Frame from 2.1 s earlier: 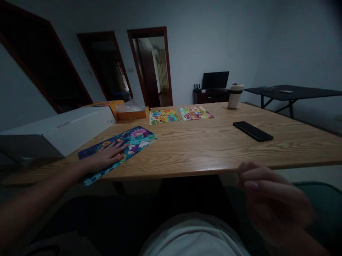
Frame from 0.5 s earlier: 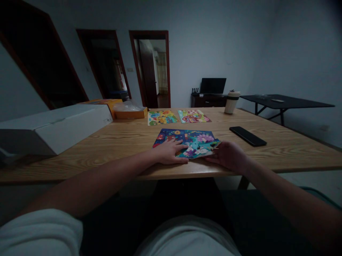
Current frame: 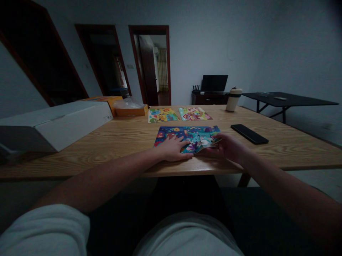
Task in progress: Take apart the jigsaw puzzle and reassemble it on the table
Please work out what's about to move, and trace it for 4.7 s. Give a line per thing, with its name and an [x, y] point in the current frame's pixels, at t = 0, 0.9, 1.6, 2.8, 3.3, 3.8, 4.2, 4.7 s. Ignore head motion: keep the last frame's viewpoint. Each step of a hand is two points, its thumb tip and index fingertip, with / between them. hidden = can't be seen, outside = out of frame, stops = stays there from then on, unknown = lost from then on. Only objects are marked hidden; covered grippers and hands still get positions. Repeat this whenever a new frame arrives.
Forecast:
bunch of teal and white puzzle pieces: hidden [185, 110] [179, 124] [181, 125] [183, 127] [183, 129] [188, 128] hidden
left hand: [194, 157]/[191, 142] [182, 125]/[179, 112] [177, 132]/[178, 119] [178, 136]/[176, 125] [185, 133]/[183, 122] [185, 135]/[183, 123] [189, 136]/[190, 122] [171, 142]/[170, 133]
right hand: [212, 139]/[207, 134] [191, 107]/[190, 105] [186, 120]/[187, 119] [188, 125]/[191, 130] [185, 129]/[187, 135] unknown

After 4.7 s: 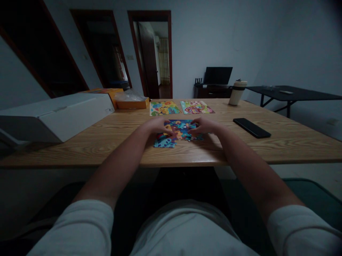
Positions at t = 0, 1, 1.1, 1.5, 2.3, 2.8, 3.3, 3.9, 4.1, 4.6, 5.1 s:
bunch of teal and white puzzle pieces: hidden hidden hidden [195, 118] [180, 118] [179, 117] [179, 115] [183, 117] stops
left hand: [172, 134]/[171, 126] [173, 136]/[177, 131] [174, 136]/[177, 131] [174, 139]/[182, 131] [175, 111]/[178, 108] [176, 112]/[177, 108] [177, 113]/[175, 111] [183, 119]/[180, 117] [185, 121]/[181, 119] [182, 119]/[180, 118] [185, 120]/[185, 119]
right hand: [188, 132]/[190, 126] [191, 128]/[190, 126] [190, 128]/[190, 126] [192, 123]/[189, 121] [185, 121]/[182, 120] [180, 123]/[181, 123] [180, 123]/[179, 122] [182, 117]/[186, 117] [184, 117]/[184, 114] [191, 114]/[189, 104] [189, 116]/[182, 109]

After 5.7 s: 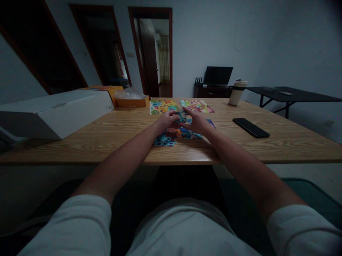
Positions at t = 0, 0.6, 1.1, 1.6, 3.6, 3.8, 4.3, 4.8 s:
bunch of teal and white puzzle pieces: [182, 117] [167, 118] [169, 119] [172, 122] hidden [144, 122] stops
left hand: [181, 118]/[179, 115] [169, 113]/[167, 111] [171, 112]/[172, 115] [173, 112]/[176, 116] unknown
right hand: [180, 124]/[180, 107] [180, 130]/[179, 118] [181, 129]/[182, 119] [187, 115]/[186, 122] [212, 113]/[213, 115] [210, 114]/[211, 117] [206, 116]/[205, 116] unknown

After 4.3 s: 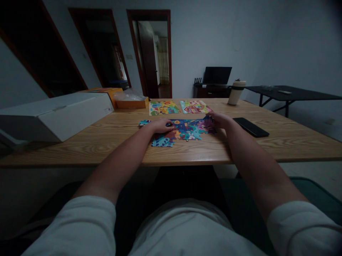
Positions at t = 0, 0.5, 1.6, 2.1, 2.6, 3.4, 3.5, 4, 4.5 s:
bunch of purple puzzle pieces: hidden hidden [196, 114] [183, 119] [172, 116] [180, 120] [180, 120] [175, 118] [176, 120]
left hand: [173, 128]/[173, 125] [175, 128]/[174, 126] [175, 129]/[174, 126] [184, 122]/[184, 122] [175, 118]/[175, 117] [180, 118]/[182, 119] [179, 115]/[182, 120] [173, 117]/[176, 112] [176, 119]/[176, 112]

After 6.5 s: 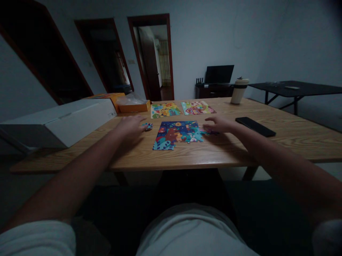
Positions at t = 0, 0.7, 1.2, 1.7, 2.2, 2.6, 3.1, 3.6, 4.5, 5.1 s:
bunch of pink and teal puzzle pieces: hidden [205, 129] [204, 120] [179, 120] [179, 121] [177, 121] [179, 122] [163, 128] [137, 139] [137, 139]
left hand: [150, 131]/[148, 124] [175, 148]/[178, 139] [176, 145]/[179, 137] [178, 119]/[177, 116] [176, 119]/[175, 115] [174, 117]/[174, 114] [176, 121]/[176, 117] [162, 126]/[163, 124] [181, 166]/[185, 148] [171, 157]/[174, 144]
right hand: [203, 126]/[204, 125] [208, 136]/[202, 128] [207, 125]/[202, 117] [181, 127]/[176, 111] [180, 130]/[179, 110] [185, 121]/[185, 122] [184, 122]/[183, 122] [184, 126]/[182, 124] [197, 150]/[189, 138] [210, 132]/[207, 136]

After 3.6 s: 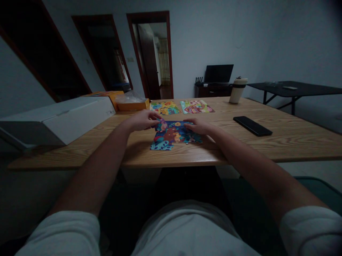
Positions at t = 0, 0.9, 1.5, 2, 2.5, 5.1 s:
dark blue jigsaw puzzle: [175, 134] [179, 138] [172, 134] [167, 135] stops
bunch of pink and teal puzzle pieces: [161, 126] [136, 136] stops
light blue puzzle pieces: hidden hidden [209, 144] [209, 143] [208, 156] [163, 110]
left hand: [160, 125]/[162, 122] [179, 163]/[183, 146] [169, 155]/[173, 143] [183, 166]/[188, 154] [195, 202]/[204, 195] [163, 114]/[163, 108]
right hand: [182, 125]/[181, 123] [195, 149]/[187, 136] [208, 131]/[205, 135] [211, 142]/[208, 142] [213, 164]/[200, 154] [166, 123]/[163, 110]

